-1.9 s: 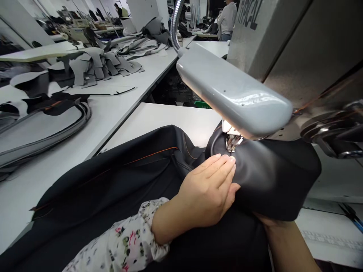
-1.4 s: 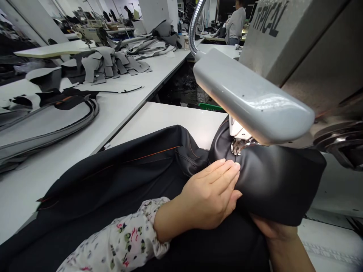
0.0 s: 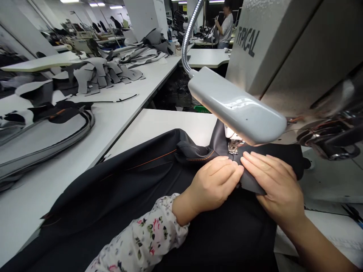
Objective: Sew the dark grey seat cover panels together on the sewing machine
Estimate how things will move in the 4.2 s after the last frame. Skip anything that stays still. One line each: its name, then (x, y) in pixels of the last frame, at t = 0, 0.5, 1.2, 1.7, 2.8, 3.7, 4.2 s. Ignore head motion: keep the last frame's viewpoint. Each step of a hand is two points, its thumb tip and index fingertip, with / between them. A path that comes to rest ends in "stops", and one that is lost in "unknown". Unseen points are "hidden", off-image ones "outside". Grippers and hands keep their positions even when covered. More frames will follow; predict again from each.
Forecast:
dark grey seat cover with orange stripe: (176, 183) (171, 180) (166, 200) (149, 206) (179, 145) (222, 160) (227, 171)
left hand: (238, 178)/(245, 170) (236, 175)/(247, 165) (203, 243)/(219, 228) (137, 223)/(146, 226) (211, 166)/(208, 150) (217, 187)/(226, 164) (220, 181)/(231, 169)
right hand: (251, 176)/(240, 158) (254, 161)/(243, 149) (260, 163)/(241, 147) (270, 168)/(248, 166) (251, 191)/(238, 179) (239, 169)/(234, 164) (243, 171)/(232, 163)

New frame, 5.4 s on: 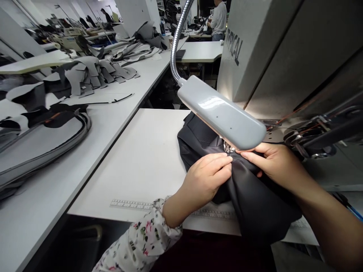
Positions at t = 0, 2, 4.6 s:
dark grey seat cover with orange stripe: (233, 170) (225, 164) (221, 169)
left hand: (228, 172)/(234, 170) (265, 178)/(259, 156) (182, 145)/(179, 140)
right hand: (241, 152)/(236, 151) (321, 194)/(303, 169) (266, 159)/(263, 149)

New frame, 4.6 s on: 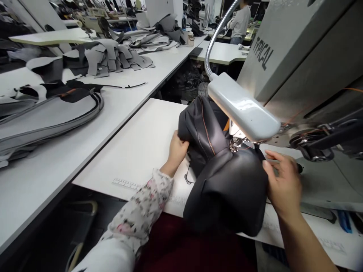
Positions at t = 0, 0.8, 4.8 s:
dark grey seat cover with orange stripe: (221, 166) (232, 174) (231, 173)
left hand: (187, 139)/(185, 133) (225, 176)/(235, 169) (220, 186)/(228, 182)
right hand: (266, 164)/(265, 154) (260, 181)/(244, 177) (267, 191)/(245, 181)

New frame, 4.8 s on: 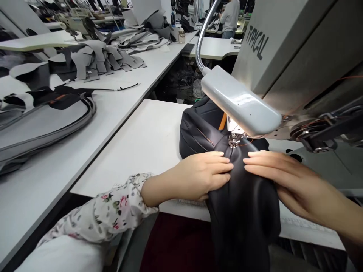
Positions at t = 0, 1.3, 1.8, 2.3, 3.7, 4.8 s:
dark grey seat cover with orange stripe: (233, 170) (238, 168) (234, 162) (227, 159) (229, 158) (226, 152)
left hand: (222, 184)/(230, 179) (220, 153)/(231, 162) (208, 151)/(220, 151) (205, 152)/(221, 168) (223, 179)/(233, 167) (226, 159)/(233, 162)

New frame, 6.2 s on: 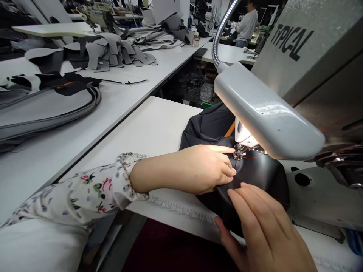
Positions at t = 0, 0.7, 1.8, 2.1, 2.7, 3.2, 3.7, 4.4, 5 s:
dark grey seat cover with orange stripe: (235, 166) (233, 163) (220, 153) (225, 153) (229, 159) (219, 153) (217, 152) (216, 146) (216, 150)
left hand: (218, 185)/(228, 185) (227, 180)/(229, 181) (243, 182)/(247, 167) (247, 178)/(244, 171) (230, 174)/(238, 171) (229, 171)/(234, 172) (232, 173)/(238, 173) (236, 171)/(246, 167) (193, 152)/(199, 137)
right hand: (224, 214)/(231, 193) (236, 203)/(235, 181) (257, 181)/(247, 167) unknown

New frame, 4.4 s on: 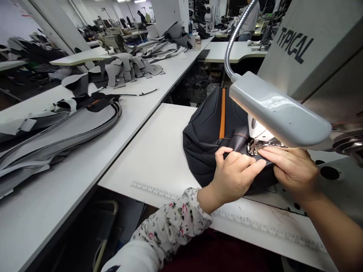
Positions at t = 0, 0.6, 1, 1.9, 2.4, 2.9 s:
dark grey seat cover with orange stripe: (230, 144) (230, 148) (228, 150) (222, 166) (226, 160) (226, 158)
left hand: (253, 167)/(263, 162) (208, 152)/(212, 137) (200, 151)/(200, 154) (307, 253)/(257, 175) (294, 226)/(261, 173) (289, 228)/(260, 171)
right hand: (275, 157)/(261, 150) (231, 195)/(220, 189) (224, 186)/(219, 182) unknown

